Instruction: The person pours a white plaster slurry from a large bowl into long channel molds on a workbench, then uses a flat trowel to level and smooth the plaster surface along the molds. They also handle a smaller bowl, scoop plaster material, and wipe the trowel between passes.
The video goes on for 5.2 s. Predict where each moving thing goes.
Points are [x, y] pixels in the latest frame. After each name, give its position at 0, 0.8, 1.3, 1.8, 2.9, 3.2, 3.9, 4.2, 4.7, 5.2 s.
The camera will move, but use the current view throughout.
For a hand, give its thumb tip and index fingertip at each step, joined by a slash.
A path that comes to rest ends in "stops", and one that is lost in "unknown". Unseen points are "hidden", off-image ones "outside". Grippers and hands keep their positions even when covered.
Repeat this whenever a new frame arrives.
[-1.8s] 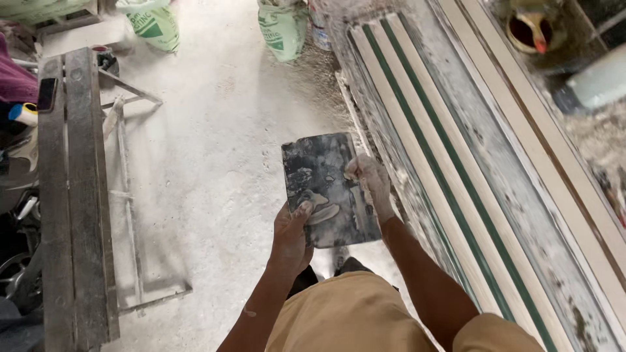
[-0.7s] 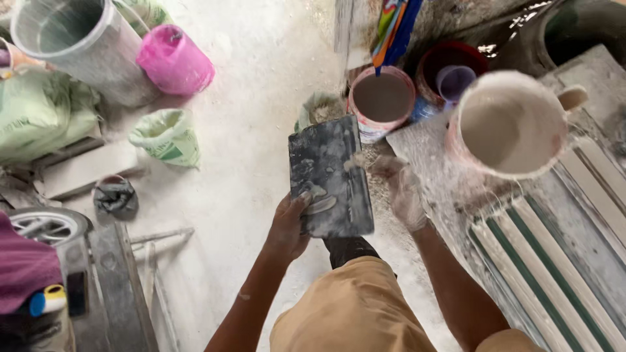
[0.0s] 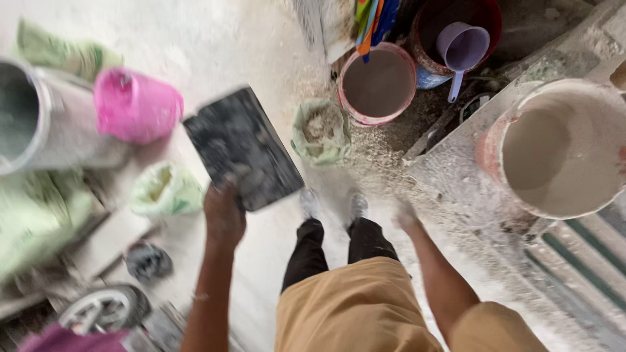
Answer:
plaster-stained dark rectangular trowel: [243, 149] [447, 188] [475, 206] stops
large pink plaster-coated mixing bucket: [558, 149] [582, 154] [540, 157] [544, 174] [540, 183] [539, 184] [538, 187] [544, 183] [526, 167] [509, 152]
left hand: [230, 178]/[237, 169] [434, 191]/[432, 194] [511, 181]/[476, 154] [519, 128]/[517, 118] [548, 116]/[540, 109] [545, 117]/[536, 114] [541, 122]/[529, 117] [552, 116]/[538, 111] [537, 107]/[517, 102] [516, 130]/[504, 134]
right hand: [398, 189]/[396, 194] [591, 201]/[557, 189] [565, 180]/[560, 172] [470, 172]/[470, 173] [472, 177]/[470, 182] [501, 157]/[495, 162] [474, 161]/[467, 167] [512, 187]/[511, 188] [583, 199]/[579, 215] [561, 187]/[559, 197]

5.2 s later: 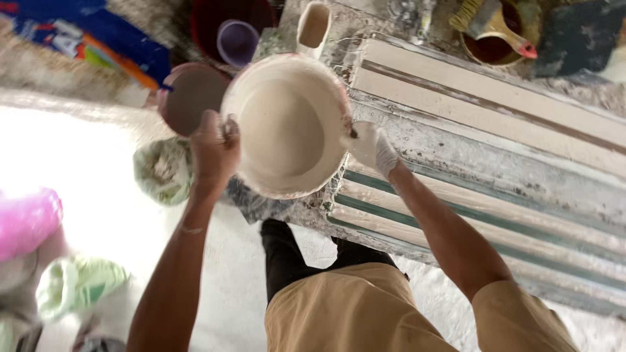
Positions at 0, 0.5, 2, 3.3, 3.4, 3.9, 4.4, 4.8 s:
large pink plaster-coated mixing bucket: [287, 125] [303, 125] [447, 160] outside outside outside outside outside
left hand: [233, 119]/[223, 128] [260, 132]/[249, 134] [445, 196]/[442, 195] outside outside outside outside outside
right hand: [343, 137]/[351, 144] [343, 132]/[355, 136] [485, 166]/[493, 166] outside outside outside outside outside

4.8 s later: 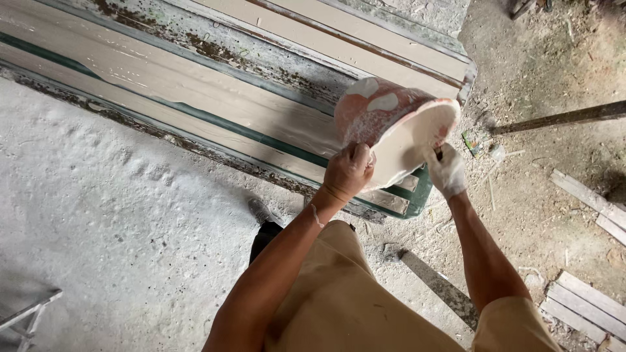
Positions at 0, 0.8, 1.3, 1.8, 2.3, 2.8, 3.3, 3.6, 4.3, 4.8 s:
large pink plaster-coated mixing bucket: [396, 133] [284, 100] [138, 42] outside outside outside outside outside outside [99, 34]
left hand: [370, 159]/[364, 152] [252, 132]/[242, 128] [101, 76]/[88, 71] outside outside outside outside outside outside [66, 90]/[51, 89]
right hand: [425, 146]/[430, 159] [322, 125]/[327, 126] [188, 66]/[202, 73] [27, 3]/[51, 12] outside outside outside outside outside [138, 63]/[165, 44]

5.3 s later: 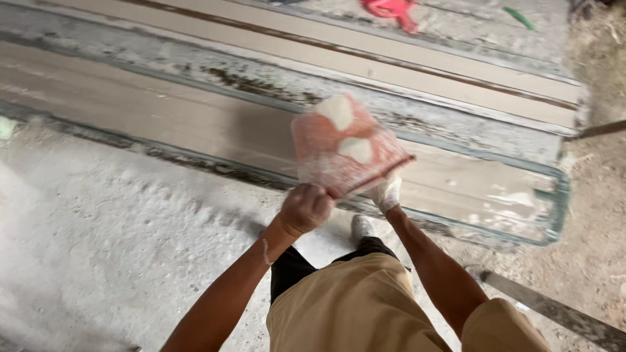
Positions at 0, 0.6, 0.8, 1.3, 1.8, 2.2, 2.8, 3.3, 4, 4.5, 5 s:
large pink plaster-coated mixing bucket: [347, 147] [416, 174] [436, 163] [429, 149] [383, 158] [274, 143] [92, 193] outside outside outside outside
left hand: [328, 191]/[320, 199] [372, 189]/[369, 192] [388, 178]/[383, 181] [401, 177]/[397, 175] [353, 168]/[347, 165] [239, 178]/[232, 180] [54, 238]/[59, 257] outside outside outside outside
right hand: [367, 158]/[375, 155] [401, 140]/[389, 134] [368, 157]/[360, 151] [386, 148]/[387, 147] [377, 168]/[372, 159] [388, 128]/[385, 132] [237, 95]/[247, 98] [136, 36]/[143, 39] [10, 18]/[12, 29] outside outside

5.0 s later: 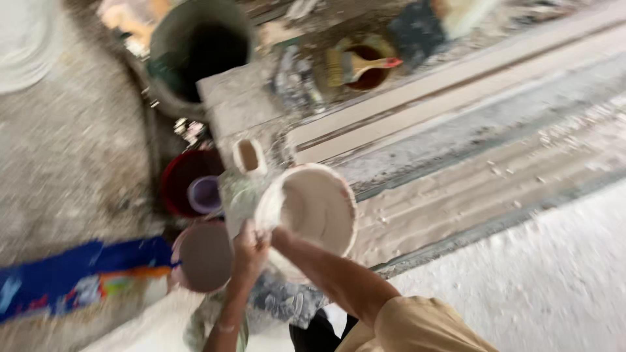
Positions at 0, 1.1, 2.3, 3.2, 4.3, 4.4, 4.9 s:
large pink plaster-coated mixing bucket: [306, 220] [315, 268] [328, 269] [288, 235] [307, 237] [309, 241] [321, 246]
left hand: [265, 229]/[255, 233] [279, 238]/[273, 232] [306, 244]/[300, 241] [228, 248]/[221, 257] [268, 235]/[261, 234] [273, 236]/[266, 235] [300, 248]/[294, 244]
right hand: [247, 207]/[248, 198] [261, 232]/[273, 212] [296, 242]/[287, 243] [501, 158]/[506, 162] [262, 264]/[265, 253] [288, 257]/[292, 247] [283, 254]/[281, 257]

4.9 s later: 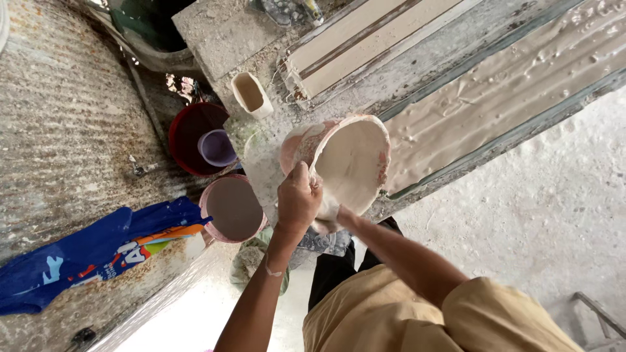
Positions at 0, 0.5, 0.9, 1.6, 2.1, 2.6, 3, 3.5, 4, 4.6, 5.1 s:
plaster-stained dark rectangular trowel: [321, 242] [321, 242] [321, 242] [321, 242] [321, 242] [314, 211] [287, 219] [281, 227] [307, 207] [306, 229] [323, 215]
large pink plaster-coated mixing bucket: [337, 168] [273, 177] [176, 153] outside [215, 27] stops
dark flat scraper plate: outside outside outside outside outside outside outside outside outside [369, 98] [306, 224]
left hand: [316, 178]/[308, 175] [234, 212]/[232, 212] [153, 201]/[144, 203] [173, 45]/[192, 66] [254, 229]/[217, 244] [329, 223]/[340, 229] [309, 228]/[309, 228] [300, 249]/[289, 245] [317, 239]/[315, 230] [325, 241]/[315, 234] [339, 214]/[343, 208]
right hand: [299, 189]/[298, 193] [389, 141]/[383, 146] [521, 61]/[526, 65] [463, 101]/[480, 111] [456, 89]/[409, 96] [432, 114]/[382, 121] [412, 145]/[375, 154] [418, 42]/[415, 51] outside [394, 102]/[387, 93] [356, 221]/[334, 212]

